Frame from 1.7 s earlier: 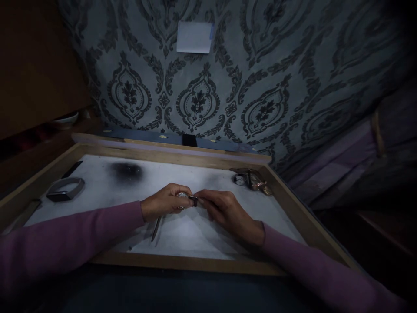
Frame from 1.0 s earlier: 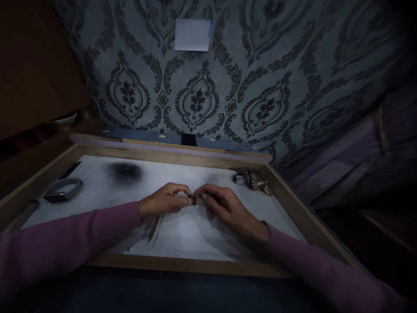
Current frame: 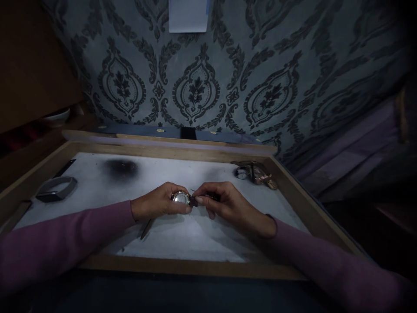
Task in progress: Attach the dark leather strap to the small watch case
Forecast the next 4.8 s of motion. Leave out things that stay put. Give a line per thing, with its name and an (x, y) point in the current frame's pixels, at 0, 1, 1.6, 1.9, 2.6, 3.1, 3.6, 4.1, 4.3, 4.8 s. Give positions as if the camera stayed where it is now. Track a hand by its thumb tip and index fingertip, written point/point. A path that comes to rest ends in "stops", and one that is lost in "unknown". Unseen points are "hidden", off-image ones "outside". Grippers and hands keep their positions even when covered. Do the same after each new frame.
right hand: (194, 199)/(193, 204) (194, 197)/(193, 200) (196, 193)/(190, 194) (197, 193)/(191, 195) stops

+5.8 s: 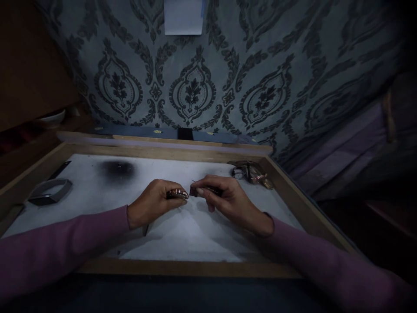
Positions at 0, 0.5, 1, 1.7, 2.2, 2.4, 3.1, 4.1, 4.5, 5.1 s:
right hand: (196, 190)/(189, 191) (198, 188)/(191, 188) (197, 188)/(191, 189) (197, 188)/(189, 189) (197, 188)/(190, 188) (198, 188)/(189, 189) (199, 192)/(189, 191) (194, 194)/(185, 196) (193, 195)/(183, 196) (201, 183)/(192, 174)

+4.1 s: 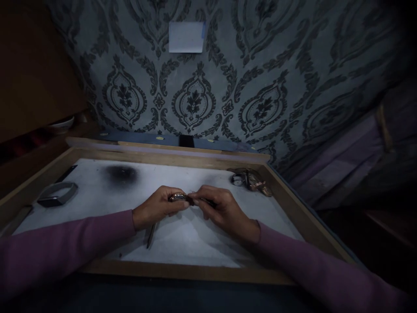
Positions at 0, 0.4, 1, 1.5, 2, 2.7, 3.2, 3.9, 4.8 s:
right hand: (194, 199)/(186, 201) (193, 200)/(183, 201) (201, 188)/(193, 180) (196, 194)/(195, 200) (191, 197)/(185, 199) (191, 198)/(183, 199) (191, 199)/(183, 200) stops

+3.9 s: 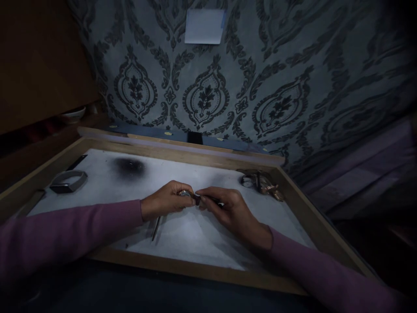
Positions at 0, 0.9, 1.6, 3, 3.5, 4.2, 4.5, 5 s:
right hand: (201, 197)/(191, 197) (201, 199)/(191, 199) (200, 201)/(192, 203) (202, 199)/(193, 203) (201, 200)/(192, 201) (201, 200)/(190, 203) (201, 199)/(191, 202) (200, 198)/(197, 204)

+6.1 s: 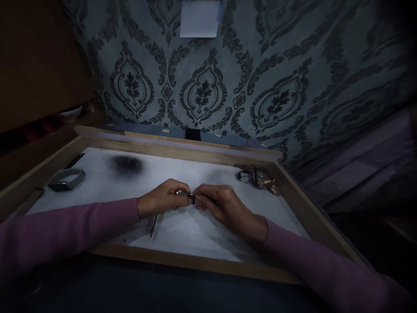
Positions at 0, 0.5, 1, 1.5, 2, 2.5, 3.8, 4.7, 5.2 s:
right hand: (198, 196)/(193, 203) (198, 195)/(192, 201) (197, 193)/(192, 198) (197, 194)/(191, 202) (198, 195)/(191, 202) (200, 191)/(193, 193) (198, 192)/(196, 193) (200, 189)/(194, 180) (202, 185)/(198, 188)

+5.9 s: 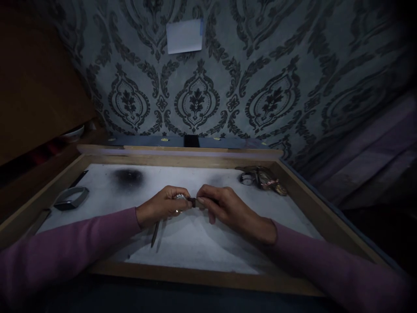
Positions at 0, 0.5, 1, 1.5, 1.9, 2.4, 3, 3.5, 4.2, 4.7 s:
right hand: (199, 199)/(199, 207) (198, 198)/(193, 204) (197, 198)/(190, 203) (197, 199)/(192, 207) (197, 200)/(189, 208) (197, 200)/(190, 206) (197, 199)/(191, 205) (197, 199)/(192, 209) (196, 203)/(191, 212) (197, 200)/(191, 207)

